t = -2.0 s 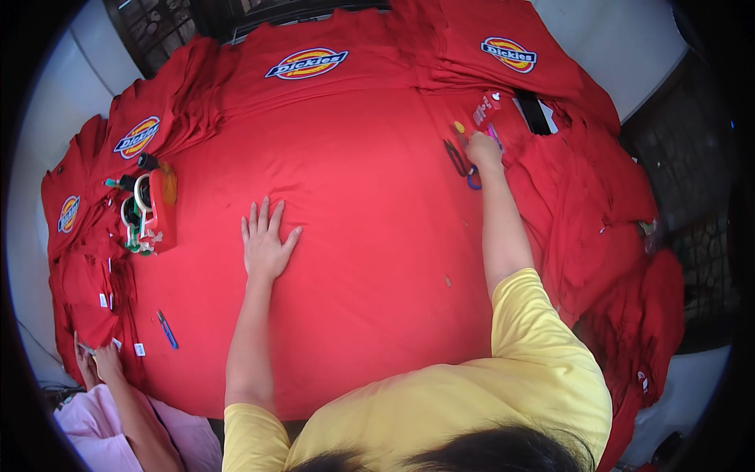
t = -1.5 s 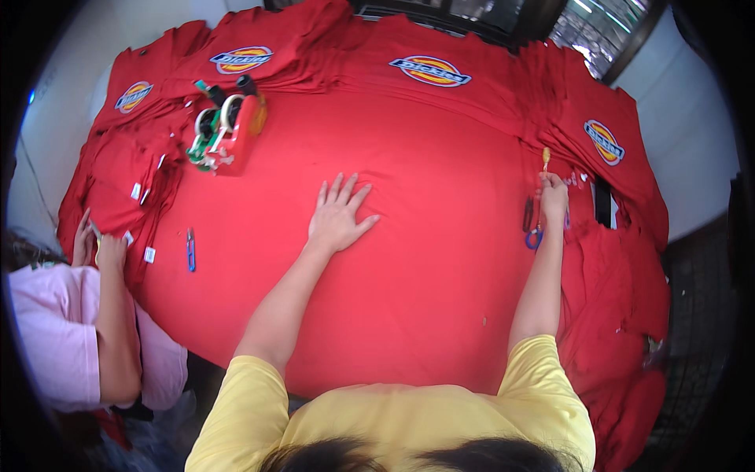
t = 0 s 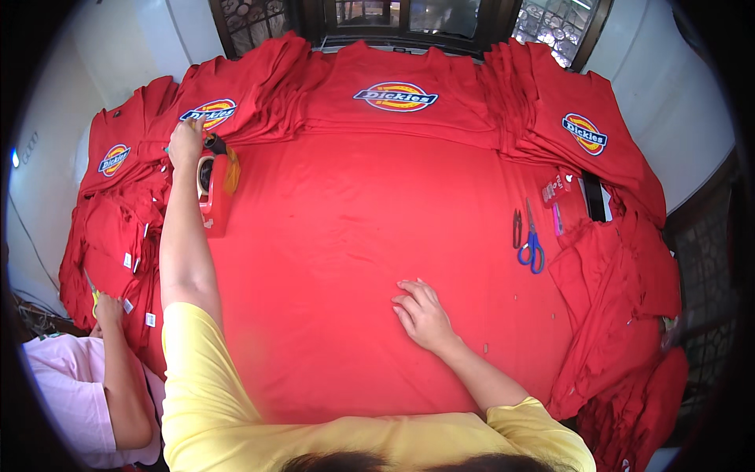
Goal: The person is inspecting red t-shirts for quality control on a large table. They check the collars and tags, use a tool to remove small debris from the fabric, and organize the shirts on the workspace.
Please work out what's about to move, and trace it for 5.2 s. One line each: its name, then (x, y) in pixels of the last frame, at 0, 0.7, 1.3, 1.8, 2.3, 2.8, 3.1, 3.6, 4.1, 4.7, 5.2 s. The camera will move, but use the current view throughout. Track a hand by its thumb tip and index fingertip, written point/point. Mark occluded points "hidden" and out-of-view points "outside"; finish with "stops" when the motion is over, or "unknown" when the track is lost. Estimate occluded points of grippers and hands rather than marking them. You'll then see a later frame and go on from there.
bunch of red t-shirts: (646, 395) (646, 395) (646, 395) (646, 395) (646, 395) (646, 395) (646, 395) (646, 395) (646, 395) (646, 395) (662, 410)
left hand: (205, 115)/(193, 119) (303, 211)/(284, 185) (309, 243)/(300, 226) (309, 242)/(301, 226) unknown

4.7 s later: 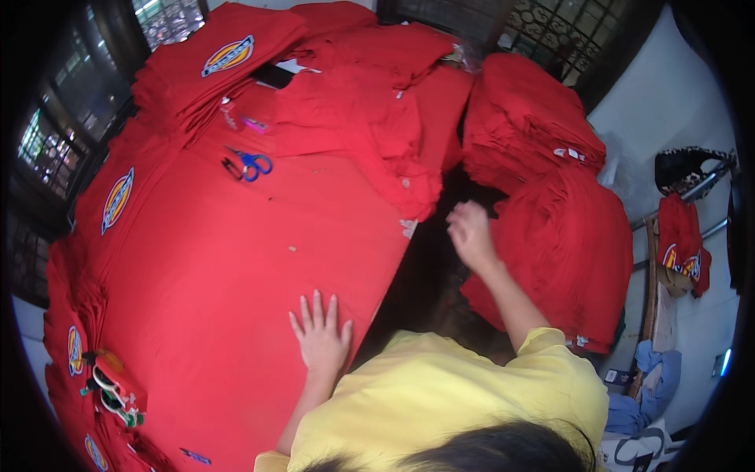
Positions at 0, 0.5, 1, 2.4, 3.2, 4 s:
bunch of red t-shirts: (531, 109) (533, 98) (578, 175) (219, 321) (227, 307) (225, 316)
left hand: (348, 324)/(331, 300) (323, 299)/(319, 286) (516, 159)/(518, 155) (179, 267)/(168, 255) (215, 280)/(197, 267) (229, 285)/(210, 272)
right hand: (451, 229)/(451, 209) (541, 101)/(554, 96) (673, 176)/(675, 164) (242, 236)/(242, 212) (258, 225)/(277, 197) (259, 222)/(267, 191)

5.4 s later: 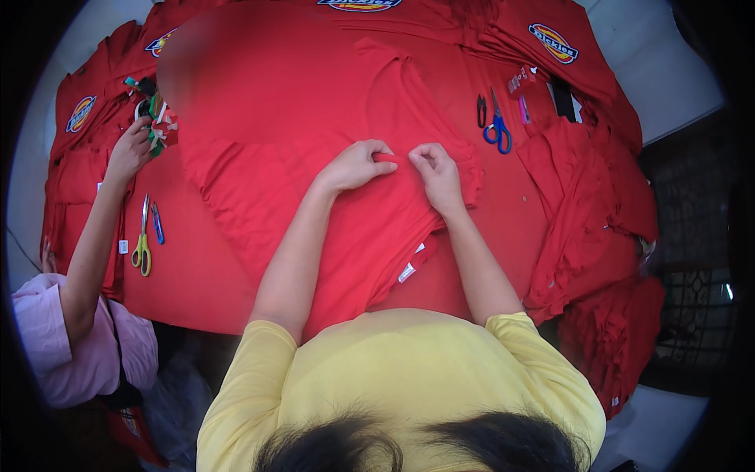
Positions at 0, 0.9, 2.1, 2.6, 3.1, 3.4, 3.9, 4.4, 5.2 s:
black thread snips: (481, 111) (481, 111) (468, 97) (410, 167) (406, 168) (406, 167) (407, 164) (408, 168) (505, 149)
left hand: (390, 167)/(389, 161) (381, 151)/(388, 158) (394, 168)/(389, 163) (390, 166)/(387, 162) (391, 166)/(388, 162) (390, 167)/(387, 162) (392, 168)/(387, 163) (390, 168)/(387, 162) (346, 127)/(346, 112)
right hand: (416, 154)/(415, 155) (407, 155)/(404, 156) (469, 102)/(470, 98) (404, 174)/(414, 163) (401, 173)/(412, 164) (402, 173)/(411, 164) (405, 167)/(413, 163) (402, 173)/(411, 165) (482, 147)/(489, 143)

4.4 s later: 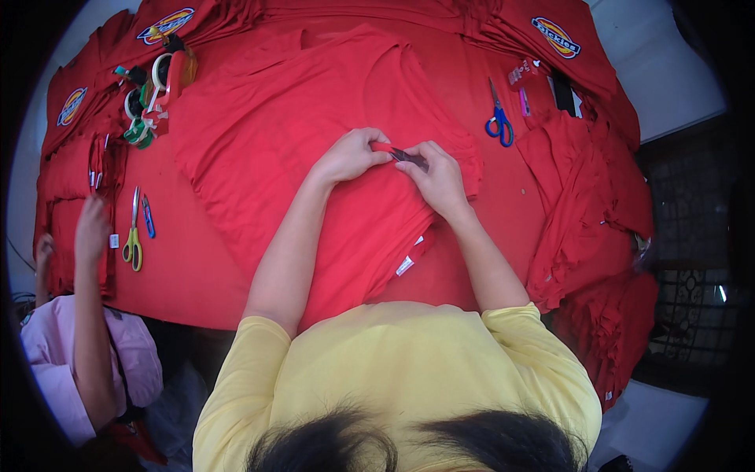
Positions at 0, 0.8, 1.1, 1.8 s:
black thread snips: (408, 158) (508, 142) (492, 131) (470, 82)
left hand: (389, 157)/(385, 151) (344, 115)/(344, 99) (355, 134)/(347, 109) (355, 130)/(344, 103)
right hand: (401, 163)/(410, 154) (484, 138)/(491, 135) (477, 137)/(483, 123) (479, 153)/(475, 160)

